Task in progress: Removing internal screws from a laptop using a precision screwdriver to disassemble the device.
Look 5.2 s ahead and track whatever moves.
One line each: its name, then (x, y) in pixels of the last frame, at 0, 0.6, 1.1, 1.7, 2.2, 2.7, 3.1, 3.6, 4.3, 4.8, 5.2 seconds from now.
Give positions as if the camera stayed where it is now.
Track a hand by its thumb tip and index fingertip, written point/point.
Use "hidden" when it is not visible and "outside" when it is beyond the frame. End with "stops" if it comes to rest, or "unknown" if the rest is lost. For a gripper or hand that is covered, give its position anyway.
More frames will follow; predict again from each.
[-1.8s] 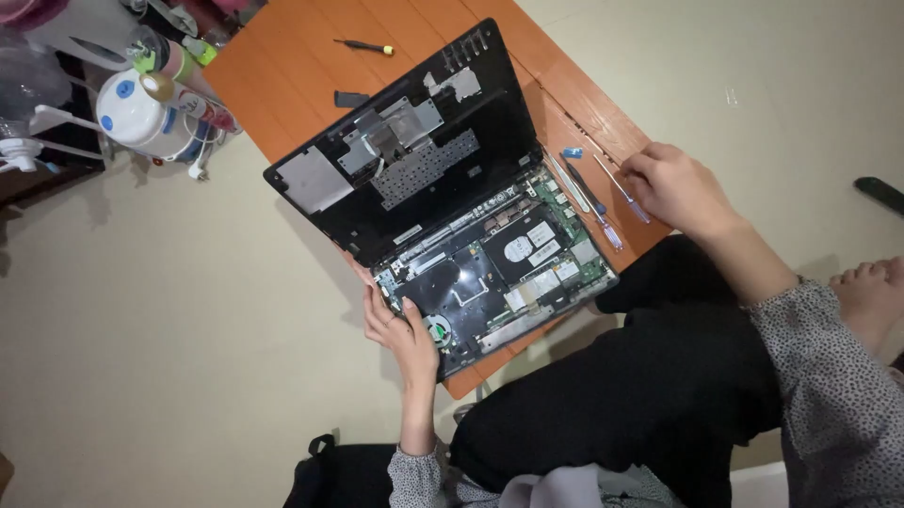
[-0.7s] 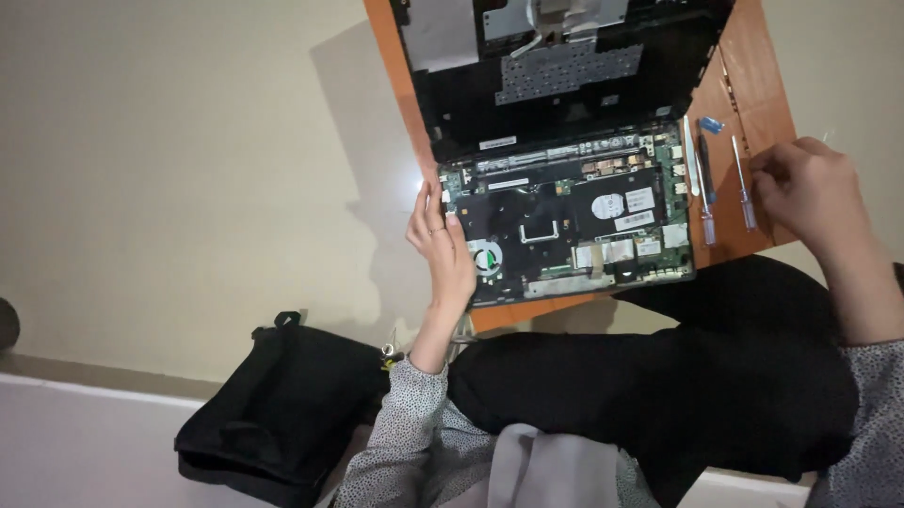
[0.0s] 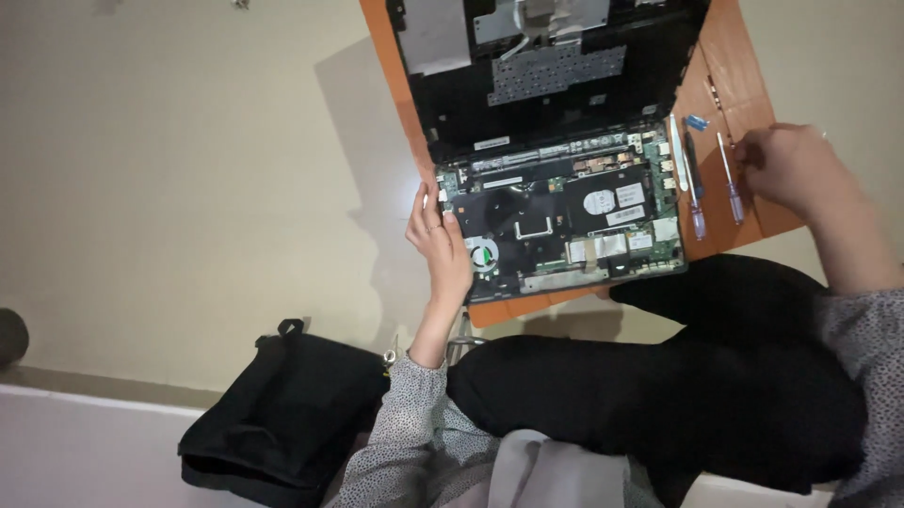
right hand: (761, 181)/(749, 158) (764, 166)/(754, 161) (762, 169)/(771, 168) (507, 199)/(484, 194) (499, 221)/(476, 206) (498, 227)/(491, 219) (508, 239)/(494, 238) (502, 236)/(501, 235) (506, 232)/(499, 226) (512, 231)/(495, 213) (509, 229)/(497, 207)

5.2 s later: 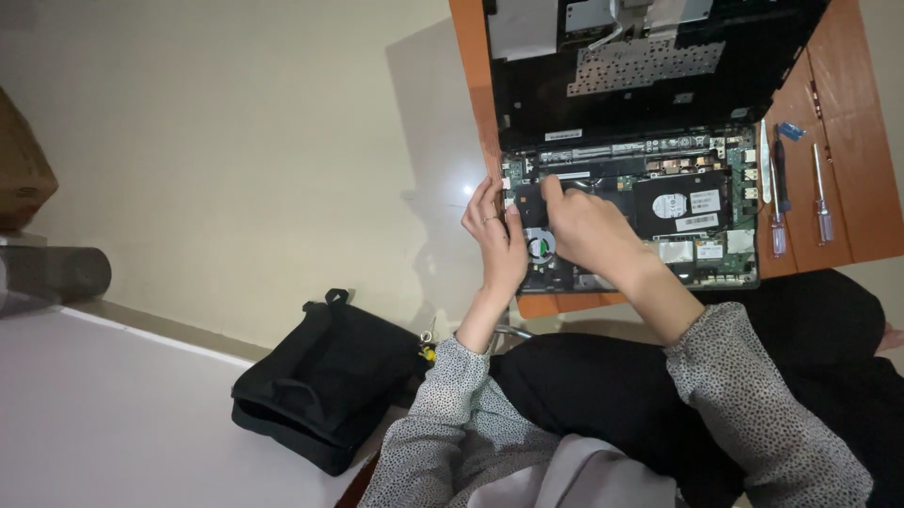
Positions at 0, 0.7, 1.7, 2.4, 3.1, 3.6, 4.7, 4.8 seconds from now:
left hand: (513, 205)/(506, 179) (514, 206)/(500, 180) (525, 210)/(526, 205) (520, 210)/(519, 201) (525, 212)/(525, 204) (552, 221)/(519, 188) stops
right hand: (565, 219)/(556, 196) (547, 227)/(552, 222) (557, 222)/(558, 220) (558, 225)/(559, 222) (558, 216)/(560, 209) outside (806, 222)/(834, 212) (808, 222)/(829, 214)

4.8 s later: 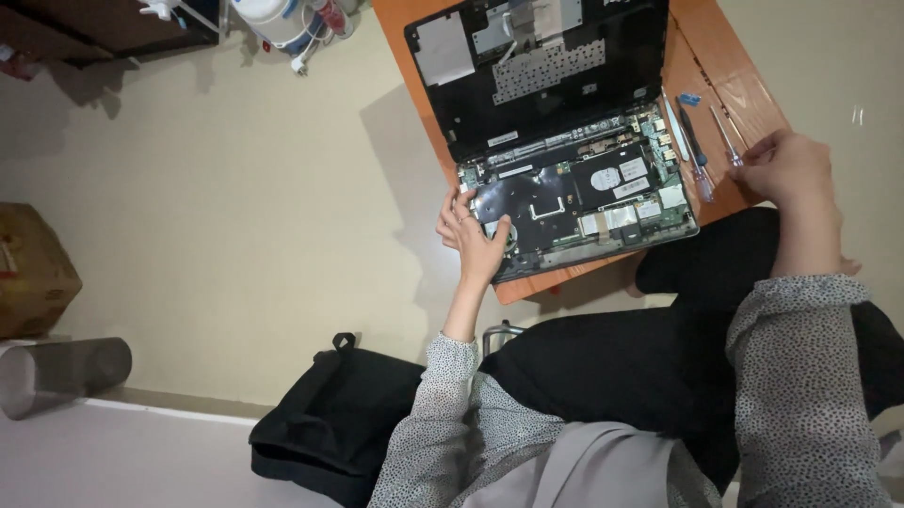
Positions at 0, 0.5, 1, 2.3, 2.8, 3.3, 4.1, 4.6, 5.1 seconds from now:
screwdriver with clear purple handle: (729, 144) (744, 135) (723, 112) (521, 202) (515, 211) (513, 210) (499, 202) (490, 197) (489, 192)
left hand: (508, 219)/(474, 190) (506, 219)/(473, 189) (508, 218)/(476, 191) (506, 224)/(479, 194) (508, 225)/(480, 194) (508, 228)/(486, 196) (505, 216)/(507, 210) stops
right hand: (738, 176)/(754, 165) (772, 145)/(787, 144) (773, 109)/(775, 94) (530, 199)/(521, 193) (531, 206)/(518, 198) (506, 212)/(519, 204) (503, 209)/(507, 203) (490, 213)/(503, 199) (496, 210)/(505, 206)

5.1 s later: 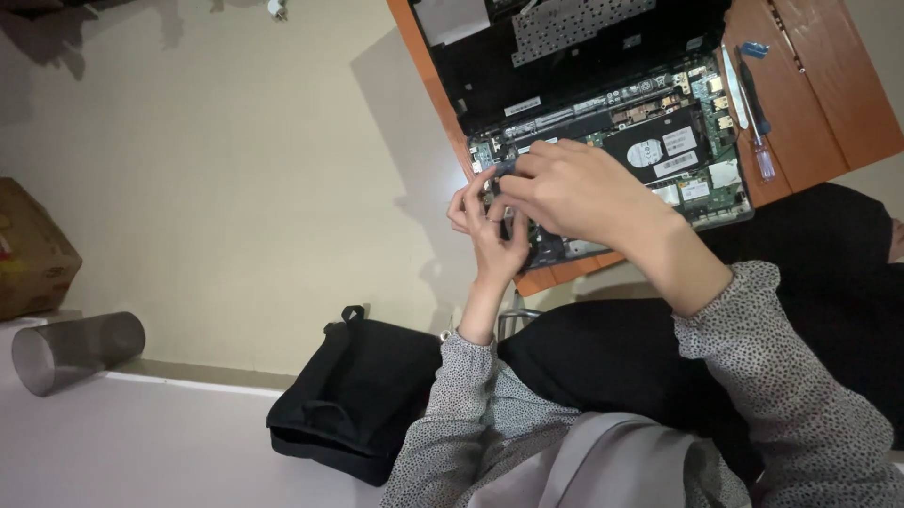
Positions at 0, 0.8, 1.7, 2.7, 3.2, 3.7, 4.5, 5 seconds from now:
screwdriver with clear purple handle: (504, 175) hidden (529, 194) (534, 194) (530, 193) (548, 192) (528, 201) (522, 183)
left hand: (524, 201)/(524, 199) (493, 218)/(494, 189) (494, 216)/(497, 184) (494, 213)/(499, 183) (493, 212)/(499, 183) (494, 212)/(501, 184) (492, 209)/(501, 186) (515, 217)/(522, 194)
right hand: (513, 199)/(523, 194) (512, 192)/(538, 182) (547, 198)/(530, 188) (566, 196)/(550, 178) (546, 188)/(540, 178) (529, 188)/(588, 203) (547, 201)/(546, 191) (531, 180)/(557, 185)

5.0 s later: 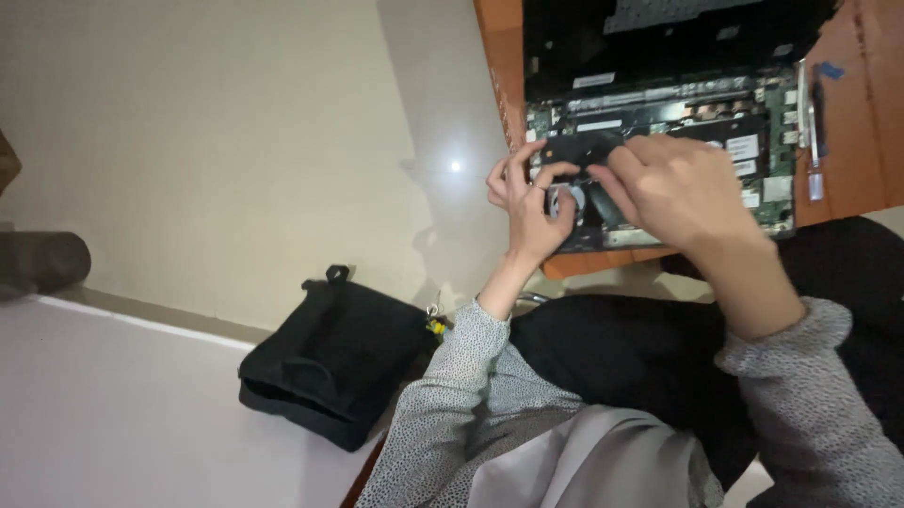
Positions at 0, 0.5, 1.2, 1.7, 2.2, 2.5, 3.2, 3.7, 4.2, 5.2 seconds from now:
screwdriver with clear purple handle: (599, 158) (593, 141) (594, 130) hidden hidden hidden hidden (594, 128) (587, 132) (597, 139)
left hand: (560, 196)/(576, 173) (589, 175)/(582, 175) (585, 174)/(567, 173) (577, 173)/(563, 164) (582, 169)/(565, 140) (575, 169)/(559, 134) (575, 171)/(562, 160) (577, 175)/(566, 169) (575, 172)/(566, 163) (576, 168)/(580, 154)
right hand: (605, 157)/(632, 168) (604, 163)/(607, 152) (586, 153)/(597, 144) (591, 154)/(587, 135) (566, 162)/(572, 159) (565, 158)/(569, 147) (590, 156)/(587, 139) (583, 153)/(592, 147) (572, 161)/(586, 147) (607, 130)/(620, 127)

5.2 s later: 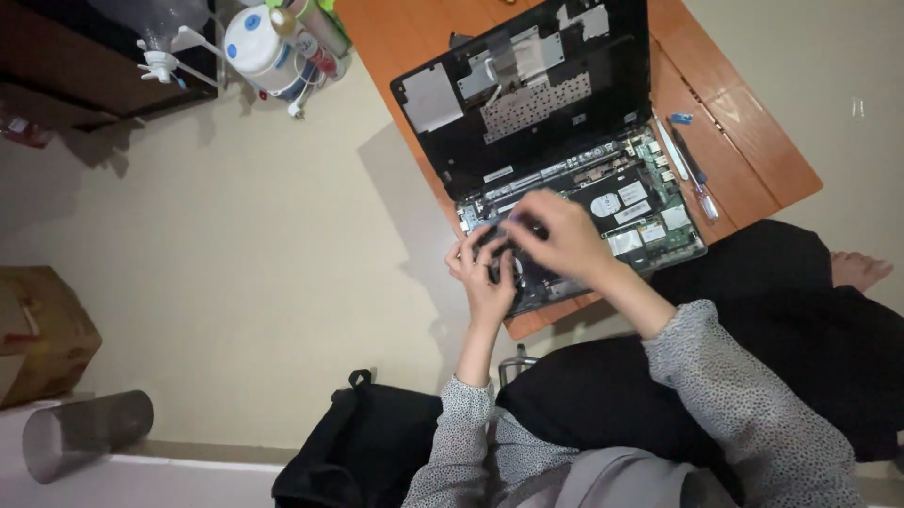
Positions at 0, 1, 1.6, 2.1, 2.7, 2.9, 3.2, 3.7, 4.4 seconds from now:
screwdriver with clear purple handle: (504, 231) outside (775, 96) (741, 142) (728, 153) stops
left hand: (510, 252)/(508, 242) (510, 251)/(467, 225) (507, 250)/(466, 226) (510, 248)/(467, 225) (508, 249)/(468, 225) (508, 249)/(468, 226) (498, 247)/(467, 225) (489, 252)/(469, 228) (513, 253)/(468, 226)
right hand: (509, 223)/(517, 219) outside (799, 110)/(800, 100) (755, 179)/(762, 171) (787, 175)/(779, 163) (781, 169)/(777, 150) (737, 175)/(731, 165) (701, 198)/(716, 188) (716, 201)/(711, 184)

